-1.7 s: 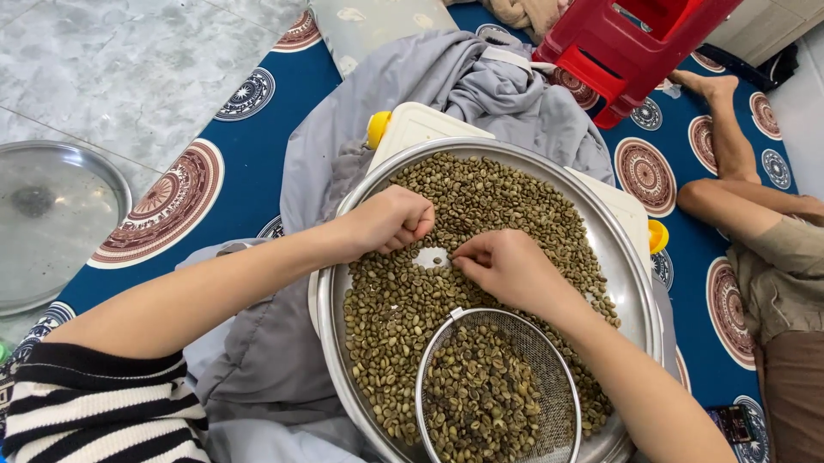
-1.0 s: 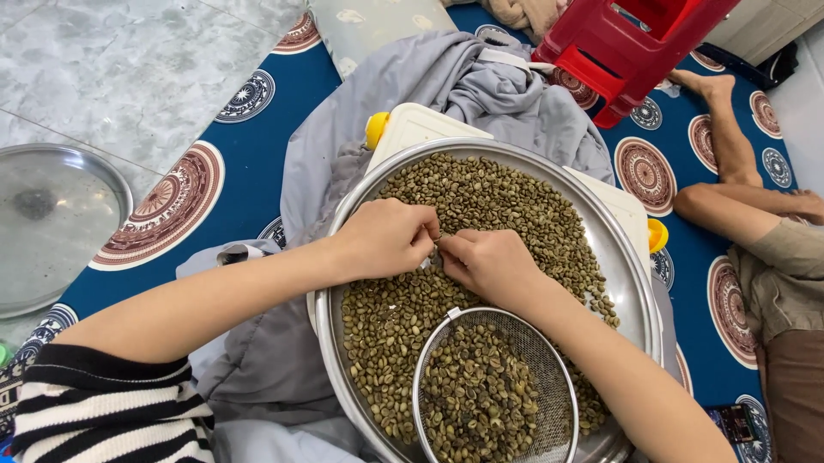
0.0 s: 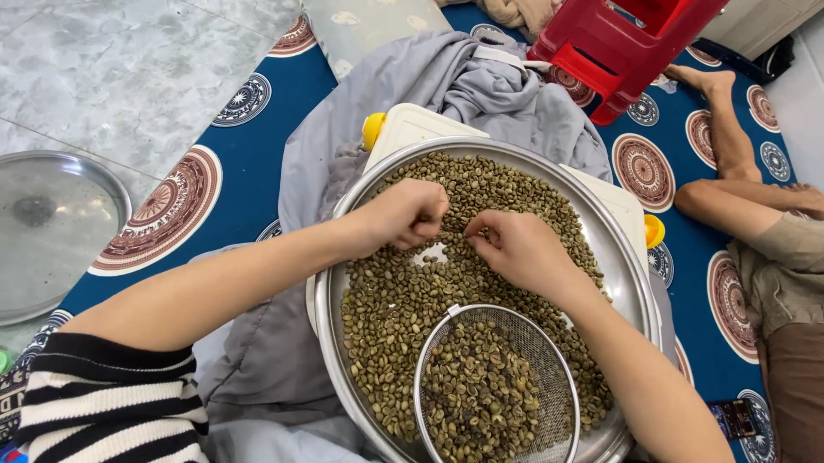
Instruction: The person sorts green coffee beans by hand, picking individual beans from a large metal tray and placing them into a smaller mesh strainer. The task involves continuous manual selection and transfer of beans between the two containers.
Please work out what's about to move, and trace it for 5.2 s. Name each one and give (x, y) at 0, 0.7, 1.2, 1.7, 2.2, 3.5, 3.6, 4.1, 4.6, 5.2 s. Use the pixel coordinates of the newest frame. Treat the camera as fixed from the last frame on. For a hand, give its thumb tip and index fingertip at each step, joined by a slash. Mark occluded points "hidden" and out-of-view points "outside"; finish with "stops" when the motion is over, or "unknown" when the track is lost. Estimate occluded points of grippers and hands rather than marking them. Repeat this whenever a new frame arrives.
left hand: (437, 211)/(434, 218) (445, 249)/(435, 253) (469, 217)/(461, 235) (482, 237)/(470, 253) (464, 184)/(446, 218) (445, 202)/(449, 210) (457, 204)/(452, 224) (441, 252)/(438, 265) (445, 230)/(454, 225) (447, 223)/(455, 213)
right hand: (480, 240)/(470, 236) (480, 256)/(470, 250) (471, 259)/(469, 259) (492, 226)/(485, 225) (471, 253)/(462, 246) (484, 255)/(466, 253) (489, 269)/(474, 269) (492, 274)/(485, 276) (486, 235)/(477, 230) (473, 239)/(465, 228)

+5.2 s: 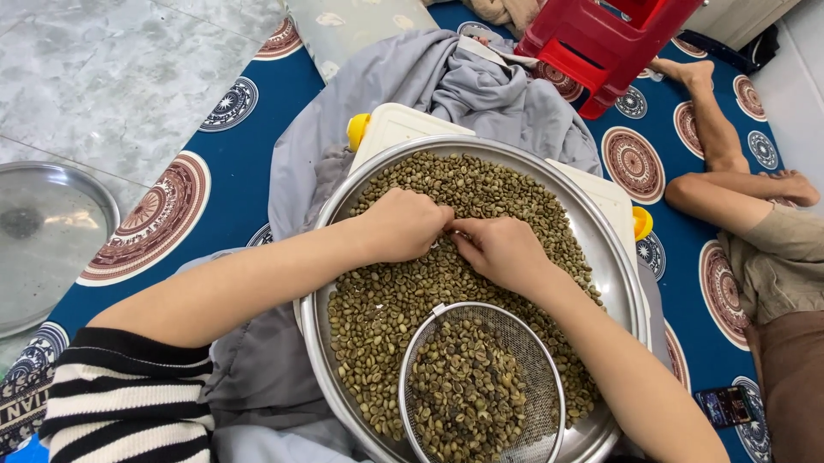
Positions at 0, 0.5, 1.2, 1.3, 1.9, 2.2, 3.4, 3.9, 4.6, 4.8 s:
left hand: (435, 221)/(443, 211) (441, 232)/(446, 232) (438, 200)/(443, 206) (438, 203)/(440, 217) (434, 220)/(438, 228) (430, 241)/(432, 240) (430, 248)/(427, 249) (440, 193)/(439, 206) (431, 231)/(434, 232) (426, 239)/(419, 246)
right hand: (462, 236)/(454, 226) (505, 208)/(499, 207) (490, 260)/(478, 262) (485, 265)/(479, 263) (496, 211)/(483, 218) (494, 219)/(477, 218) (467, 229)/(461, 230) (477, 231)/(462, 236) (483, 232)/(472, 227) (474, 250)/(464, 247)

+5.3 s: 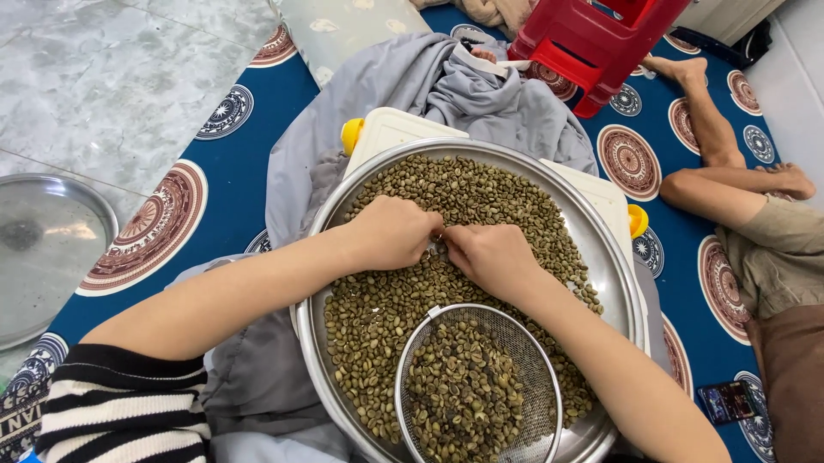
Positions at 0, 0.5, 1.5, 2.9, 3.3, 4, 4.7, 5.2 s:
left hand: (419, 229)/(427, 230) (428, 225)/(440, 212) (422, 221)/(425, 233) (428, 220)/(428, 215) (420, 201)/(419, 214) (420, 223)/(424, 226) (420, 230)/(417, 221) (424, 224)/(419, 216)
right hand: (452, 245)/(448, 233) (480, 226)/(462, 227) (484, 210)/(471, 213) (480, 207)/(469, 214) (459, 253)/(447, 246) (480, 212)/(470, 218) (501, 412)/(457, 412) (480, 232)/(468, 221)

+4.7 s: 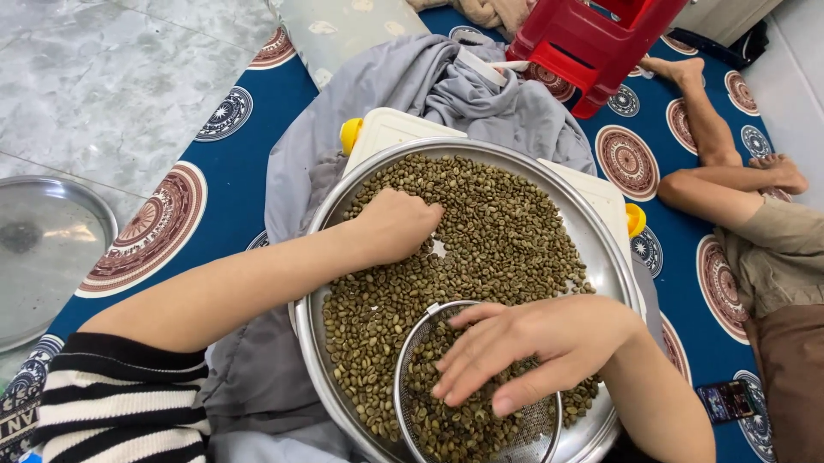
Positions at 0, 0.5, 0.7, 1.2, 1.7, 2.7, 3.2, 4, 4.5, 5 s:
green coffee beans: (448, 271) (448, 271) (448, 271) (448, 271) (448, 271) (460, 283) (454, 274) stops
left hand: (420, 229)/(417, 220) (424, 223)/(419, 215) (463, 301)/(450, 295) (478, 412)/(493, 397) (467, 438)/(496, 424) (508, 243)/(503, 195) (479, 196)/(484, 196) (438, 215)/(439, 207) (423, 199)/(427, 201) (427, 212)/(430, 209)
right hand: (501, 408)/(457, 408) (480, 231)/(469, 220) (457, 231)/(448, 222) (433, 247)/(427, 240) (470, 224)/(458, 217) (497, 194)/(492, 190) (518, 218)/(515, 207) (475, 215)/(468, 210) (448, 224)/(453, 226) (458, 223)/(457, 220)

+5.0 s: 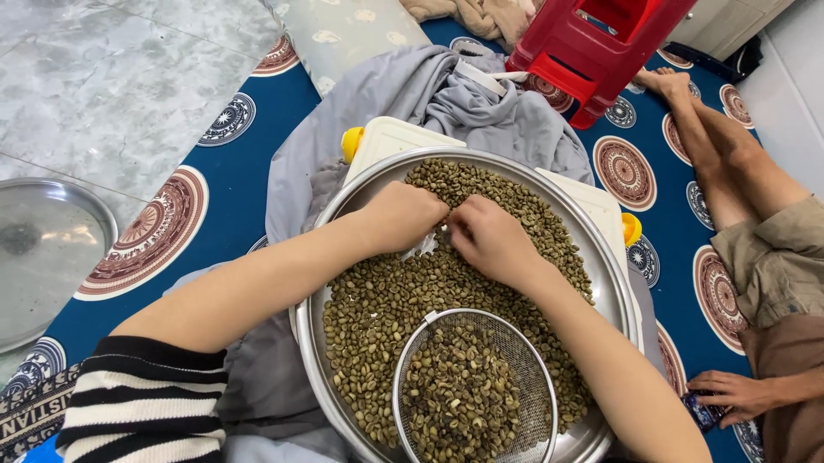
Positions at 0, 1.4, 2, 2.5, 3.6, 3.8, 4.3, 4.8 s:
left hand: (426, 217)/(429, 214) (424, 215)/(420, 209) (433, 207)/(426, 215) (432, 217)/(433, 216) (428, 221)/(427, 224) (430, 219)/(429, 217) (415, 218)/(412, 215) (413, 212)/(403, 218)
right hand: (456, 229)/(456, 225) (466, 214)/(457, 213) (459, 220)/(457, 218) (459, 222)/(453, 216) (456, 227)/(455, 224) (456, 224)/(458, 223) (463, 211)/(459, 211) (449, 227)/(436, 218)

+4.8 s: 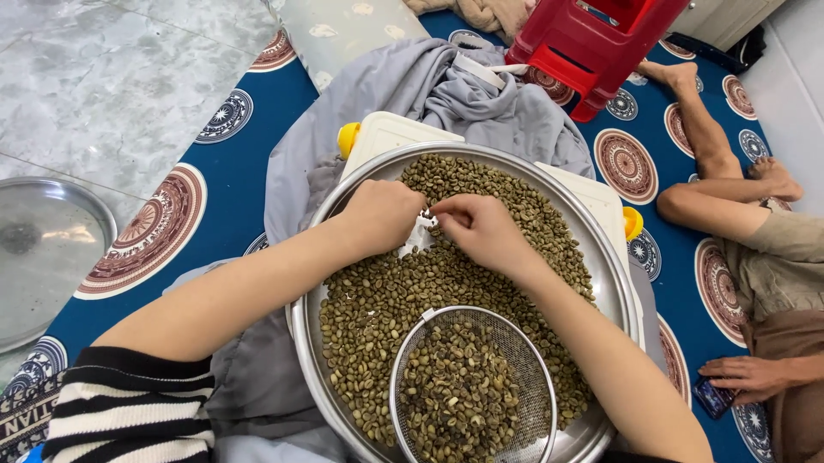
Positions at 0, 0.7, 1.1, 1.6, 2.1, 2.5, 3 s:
left hand: (411, 207)/(401, 214) (428, 203)/(417, 197) (456, 182)/(459, 196) (444, 173)/(456, 179) (428, 219)/(428, 221) (431, 221)/(431, 217) (428, 209)/(427, 219)
right hand: (447, 222)/(434, 213) (437, 219)/(438, 216) (446, 201)/(442, 197) (482, 224)/(474, 218) (463, 229)/(455, 225) (462, 221)/(464, 221) (467, 231)/(459, 226)

